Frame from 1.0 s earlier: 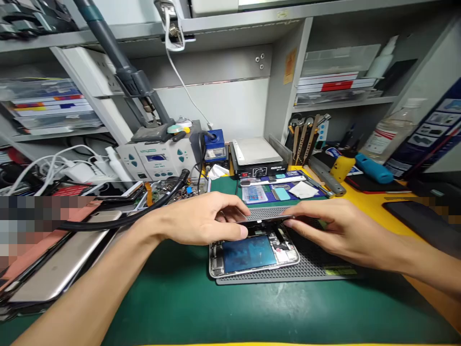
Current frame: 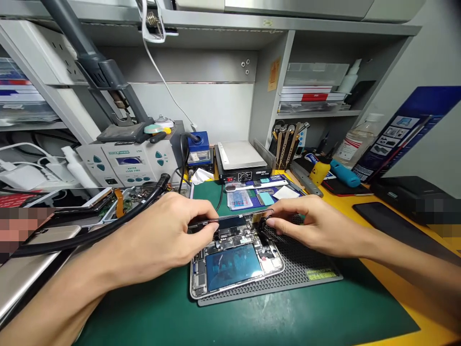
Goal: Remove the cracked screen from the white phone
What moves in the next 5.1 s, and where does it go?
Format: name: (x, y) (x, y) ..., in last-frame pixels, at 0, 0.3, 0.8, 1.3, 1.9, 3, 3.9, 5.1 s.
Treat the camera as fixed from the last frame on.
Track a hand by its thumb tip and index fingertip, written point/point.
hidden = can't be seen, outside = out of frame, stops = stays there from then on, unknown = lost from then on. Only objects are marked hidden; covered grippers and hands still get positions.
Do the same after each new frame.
left hand: (219, 225)/(218, 234) (221, 222)/(215, 228) (218, 221)/(215, 231) (220, 223)/(216, 231) (219, 215)/(211, 225) (218, 213)/(214, 223) (213, 217)/(211, 228) (194, 229)/(187, 247)
right hand: (269, 222)/(268, 227) (270, 220)/(270, 227) (269, 221)/(270, 228) (268, 220)/(270, 228) (273, 232)/(268, 211) (269, 216)/(271, 219) (283, 214)/(285, 223) (284, 276)/(269, 232)

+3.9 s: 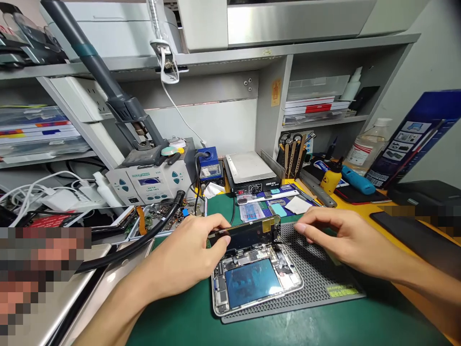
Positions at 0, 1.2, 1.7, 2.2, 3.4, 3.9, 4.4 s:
gray precision screwdriver: hidden hidden hidden hidden (319, 120) (356, 167) (331, 212)
left hand: (231, 235)/(228, 245) (213, 246)/(207, 263) unknown
right hand: (298, 229)/(300, 237) (304, 293)/(284, 246) (326, 183)/(321, 188) (320, 211)/(325, 213) (311, 123)/(311, 121) (353, 161)/(344, 153) (315, 221)/(320, 210)

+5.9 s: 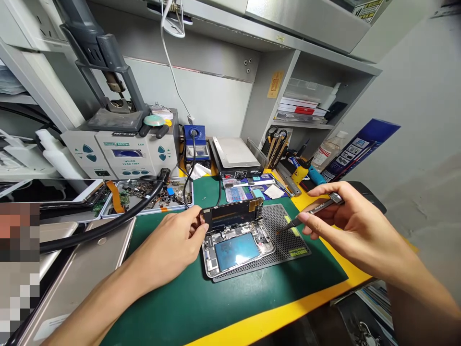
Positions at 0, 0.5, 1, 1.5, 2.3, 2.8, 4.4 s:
gray precision screwdriver: (311, 210) (309, 211) (303, 213) (304, 212) (311, 213) (266, 206) (253, 207)
right hand: (302, 216)/(310, 198) (300, 215)/(308, 198) (293, 219)/(297, 205) (292, 219)/(299, 207) (301, 218)/(309, 203) (251, 218)/(254, 202) (238, 220)/(244, 213)

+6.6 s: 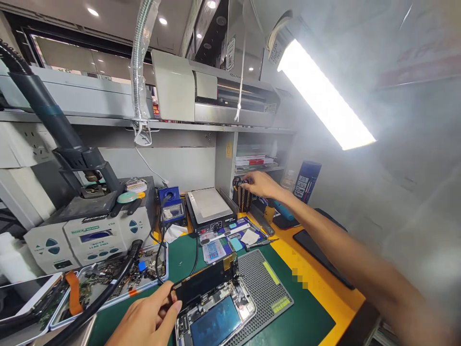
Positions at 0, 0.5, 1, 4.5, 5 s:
black phone screen: (205, 281) (206, 280) (206, 276) (193, 280) (199, 280)
gray precision screwdriver: (243, 190) (244, 174) (256, 237) hidden (250, 248)
left hand: (182, 299)/(177, 312) (182, 295)/(178, 313) (181, 295)/(171, 319) (169, 304)/(163, 323) (175, 297)/(165, 320)
right hand: (242, 185)/(244, 181) (245, 168)/(249, 170) (254, 235)/(258, 232) unknown

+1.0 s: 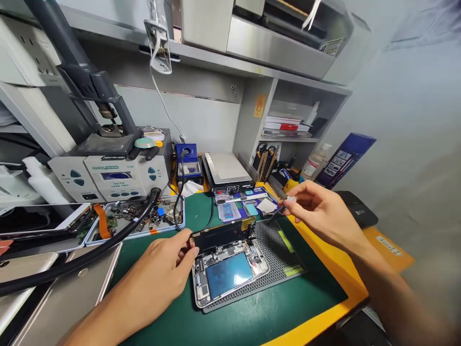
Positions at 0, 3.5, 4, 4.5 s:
black phone screen: (224, 234) (212, 234) (217, 235) hidden
gray precision screwdriver: (282, 207) hidden (279, 215) (267, 218)
left hand: (199, 245)/(189, 262) (187, 249)/(182, 264) (193, 245)/(184, 262) unknown

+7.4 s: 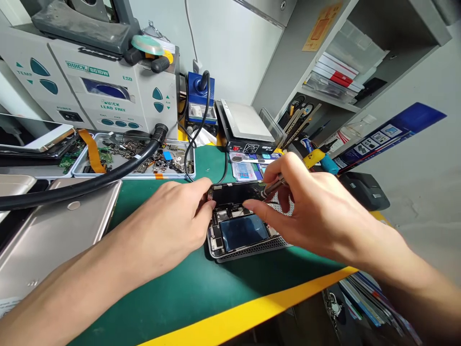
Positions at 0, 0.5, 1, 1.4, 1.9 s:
gray precision screwdriver: (272, 188) (274, 184) (274, 187) (286, 180) (307, 151)
left hand: (214, 200)/(207, 213) (214, 199)/(209, 212) (215, 199)/(203, 214) (210, 199)/(198, 214) (210, 198)/(198, 215)
right hand: (258, 204)/(267, 188) (265, 204)/(269, 186) (259, 202)/(265, 180) (269, 195)/(280, 173) (316, 143)/(337, 153)

